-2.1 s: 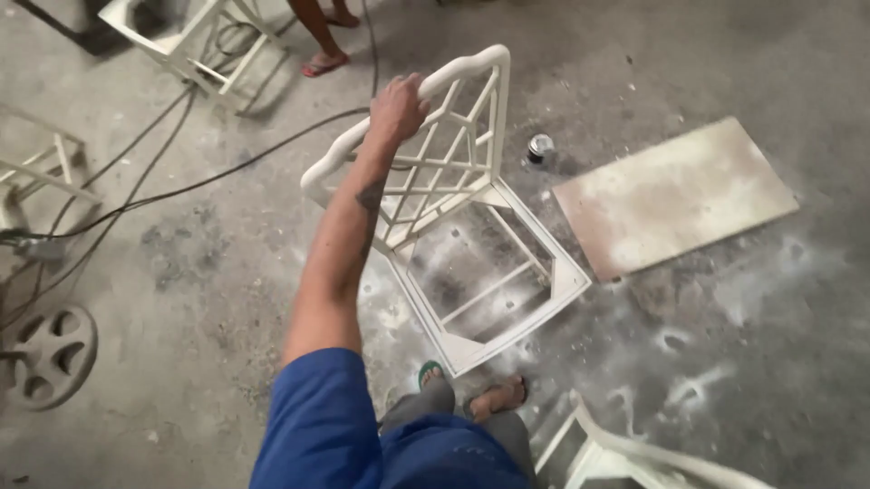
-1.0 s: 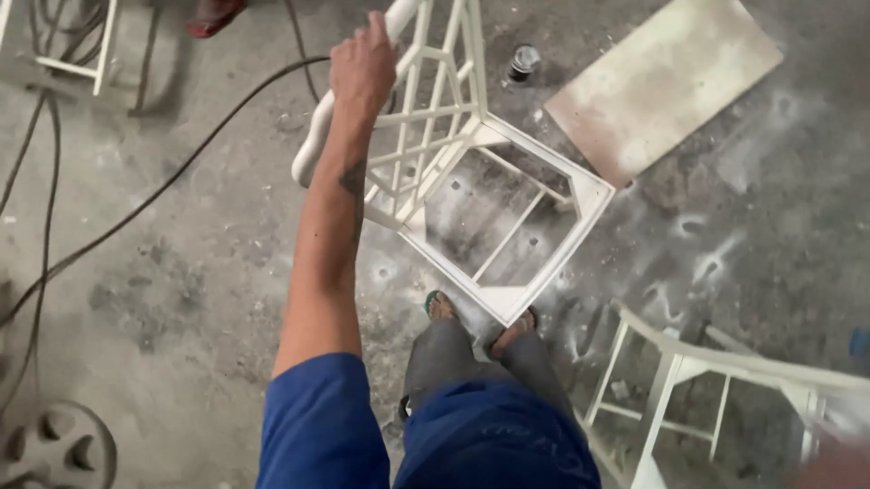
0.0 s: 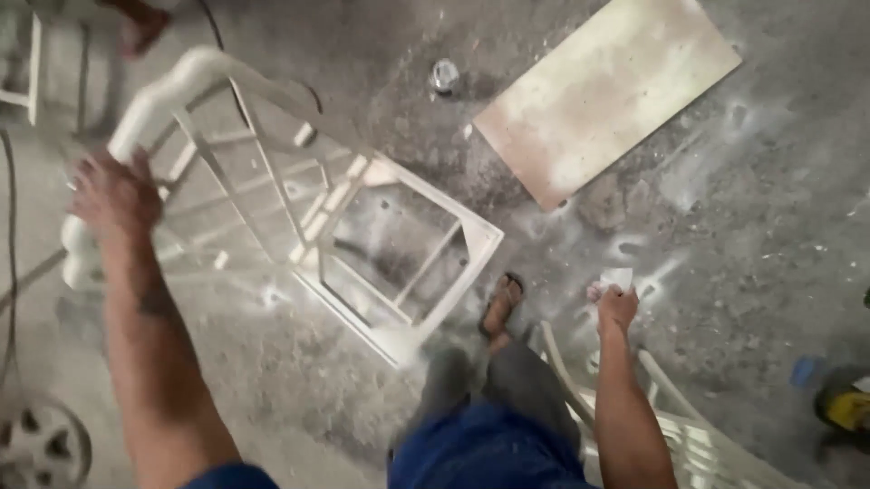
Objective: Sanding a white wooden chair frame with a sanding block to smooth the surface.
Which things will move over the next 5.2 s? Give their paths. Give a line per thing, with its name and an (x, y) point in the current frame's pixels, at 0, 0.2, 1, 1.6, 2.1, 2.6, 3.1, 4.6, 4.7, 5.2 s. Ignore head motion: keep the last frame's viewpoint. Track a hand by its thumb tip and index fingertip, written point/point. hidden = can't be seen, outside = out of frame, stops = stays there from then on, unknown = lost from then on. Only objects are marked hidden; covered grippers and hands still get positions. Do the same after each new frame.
white lattice-back wooden chair frame: (326, 215) (327, 197) (270, 126) (233, 108) (319, 153) (304, 140) (287, 125) (243, 219) (243, 219) (230, 222)
dark gray sanding block: (610, 289) (642, 283) outside (480, 9) (459, 45) (453, 66) (468, 71) outside (254, 55) (225, 112)
flat whitish putty scraper: (617, 278) (648, 269) outside (459, 3) (441, 48) (428, 60) stops
left hand: (141, 145)/(100, 151) (120, 121)/(98, 147) (131, 104)/(163, 115) (287, 61)/(276, 92) (311, 141)/(299, 151) unknown
right hand: (619, 286)/(624, 273) (621, 282)/(635, 278) outside (473, 6)/(465, 3) (453, 45)/(459, 50) (445, 72)/(453, 52) (508, 35)/(510, 32) outside (260, 27)/(253, 41) (81, 67)/(86, 79)

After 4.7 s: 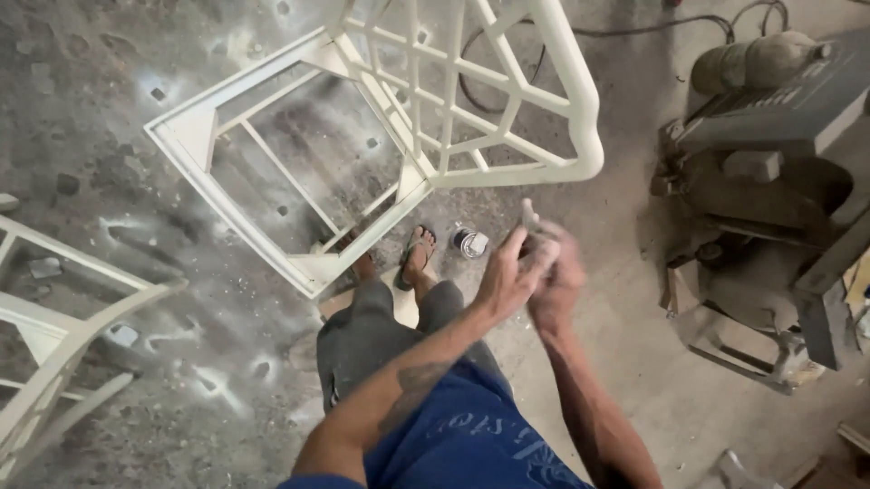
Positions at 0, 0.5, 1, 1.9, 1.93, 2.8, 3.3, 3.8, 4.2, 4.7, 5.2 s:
white lattice-back wooden chair frame: (387, 106) (388, 86) (389, 75) (391, 79) (390, 78) (385, 86) (384, 89) (392, 84) (392, 92) (393, 83) (392, 91)
dark gray sanding block: (536, 234) (503, 155) (518, 150) (558, 157) (554, 157) (519, 167) (517, 156) (556, 151) (549, 145) (529, 132) (510, 146)
left hand: (551, 243)/(535, 214) (511, 155)/(527, 154) (534, 149)/(530, 144) (561, 158)/(571, 162) (559, 156)/(571, 161) (527, 147)/(539, 160) (526, 163)/(531, 164) (558, 161)/(571, 155) (557, 157)/(565, 156) (541, 140)/(536, 134) (522, 157)/(533, 153)
right hand: (553, 249)/(546, 237) (603, 74)/(593, 46) (599, 59)/(573, 55) (604, 58)/(575, 54) (604, 57)/(576, 54) (600, 58)/(573, 60) (598, 59)/(572, 63) (606, 59)/(579, 56) (603, 60)/(577, 60) stops

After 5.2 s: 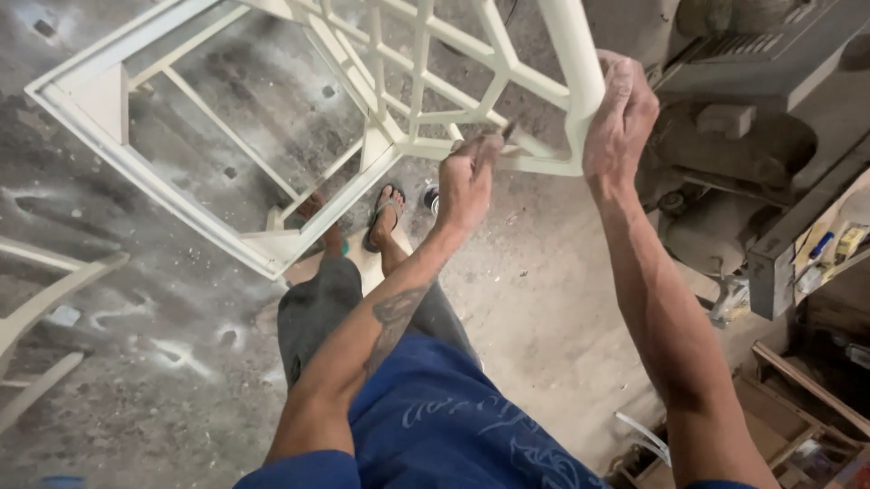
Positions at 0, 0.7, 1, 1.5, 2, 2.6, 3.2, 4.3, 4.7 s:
white lattice-back wooden chair frame: (356, 75) (343, 75) (333, 65) (387, 95) (381, 96) (347, 65) (368, 5) (449, 5) (362, 15)
dark gray sanding block: (498, 139) (478, 165) (480, 164) (415, 198) (420, 245) (454, 247) (487, 224) (402, 217) (370, 210)
left hand: (511, 153)/(523, 147) (456, 159)/(480, 164) (487, 169)/(486, 143) (423, 200)/(409, 192) (426, 243)/(410, 253) (338, 223)/(317, 205) (412, 174)/(386, 167) outside outside
right hand: (628, 65)/(587, 55) (632, 65)/(588, 69) (628, 70)/(588, 79) (611, 92)/(598, 74) (413, 269)/(419, 235) (444, 250)/(457, 246) (476, 229)/(483, 228) (391, 227)/(401, 214) (363, 214)/(377, 199)

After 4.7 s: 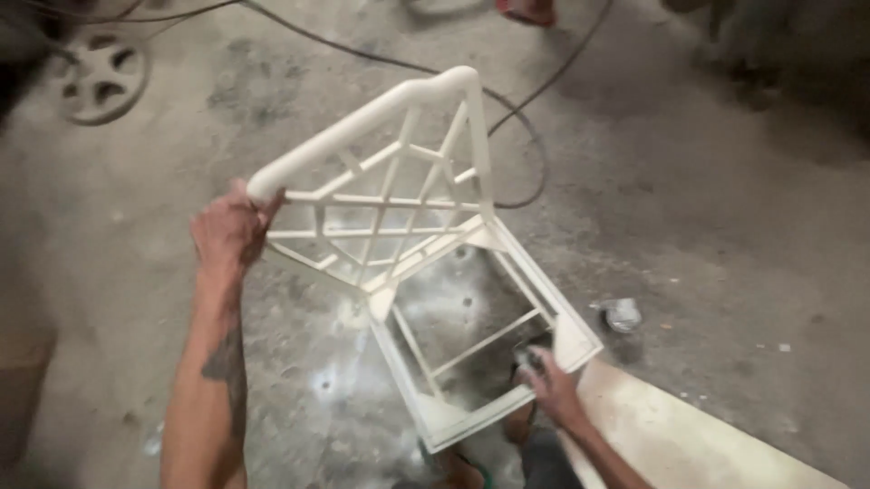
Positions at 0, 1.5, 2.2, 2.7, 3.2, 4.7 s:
white lattice-back wooden chair frame: (428, 251) (437, 222) (435, 216) (433, 217) (434, 217) (437, 236)
dark gray sanding block: (529, 360) (402, 208) (405, 210) (396, 219) (401, 212) (391, 219)
left hand: (286, 187)/(251, 200) (315, 167)/(300, 195) stops
right hand: (524, 365)/(529, 348) (397, 209)/(400, 220) (396, 213)/(397, 214) (391, 218)/(395, 222) (392, 215)/(395, 218) (387, 225)/(386, 222)

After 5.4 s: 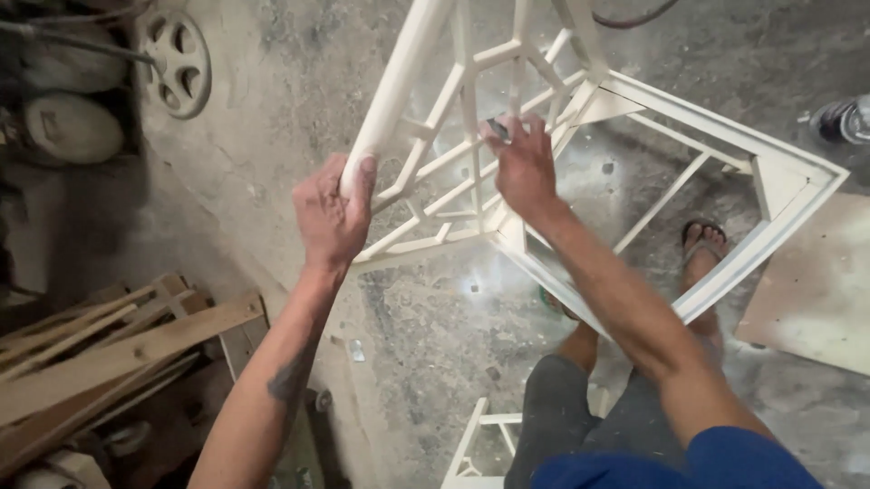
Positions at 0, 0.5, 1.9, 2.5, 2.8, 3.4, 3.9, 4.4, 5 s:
white lattice-back wooden chair frame: (544, 149) (532, 149) (485, 193) (483, 200) (491, 190) (504, 192) (491, 192) (491, 192) (380, 271)
dark gray sanding block: (498, 130) (502, 122) (496, 142) (500, 149) (566, 150) (636, 258) (571, 286) (491, 258) (416, 197)
left hand: (365, 156)/(365, 183) (369, 160)/(366, 179) (358, 182)/(348, 190) (348, 189)/(346, 196) (362, 186)/(355, 194) (332, 229)/(323, 247) (445, 247)/(418, 225) (483, 252)/(485, 243) (231, 285)/(236, 278)
right hand: (504, 157)/(486, 141) (516, 151)/(492, 147) (500, 147)/(482, 133) (497, 151)/(484, 136) (567, 164)/(560, 145) (625, 265)/(626, 243) (558, 275)/(560, 272) (483, 266)/(484, 244) (422, 202)/(425, 198)

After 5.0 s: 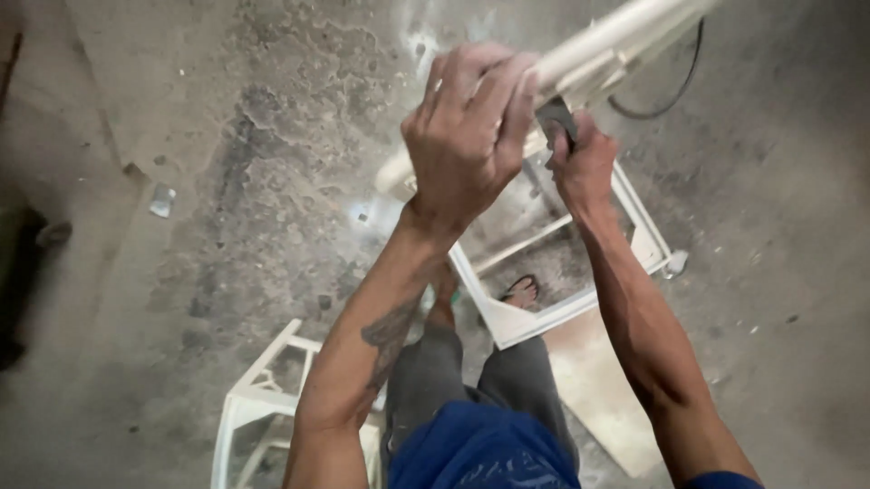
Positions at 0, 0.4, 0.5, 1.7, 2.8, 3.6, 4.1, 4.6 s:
white lattice-back wooden chair frame: (523, 170) (489, 163) (483, 164) (488, 165) hidden (516, 198) (531, 193) (532, 180)
dark gray sanding block: (556, 122) (551, 124) (554, 120) (560, 118) (597, 177) (580, 108) (622, 133) (711, 33)
left hand: (518, 68)/(514, 63) (498, 47)/(492, 65) (492, 45)/(489, 59) (482, 37)/outside unknown
right hand: (562, 132)/(562, 129) (551, 116)/(559, 123) (547, 113)/(552, 118) (547, 111)/(562, 134) (600, 175)/(595, 167) (577, 91)/(566, 100) (614, 122)/(603, 133) (703, 23)/(701, 30)

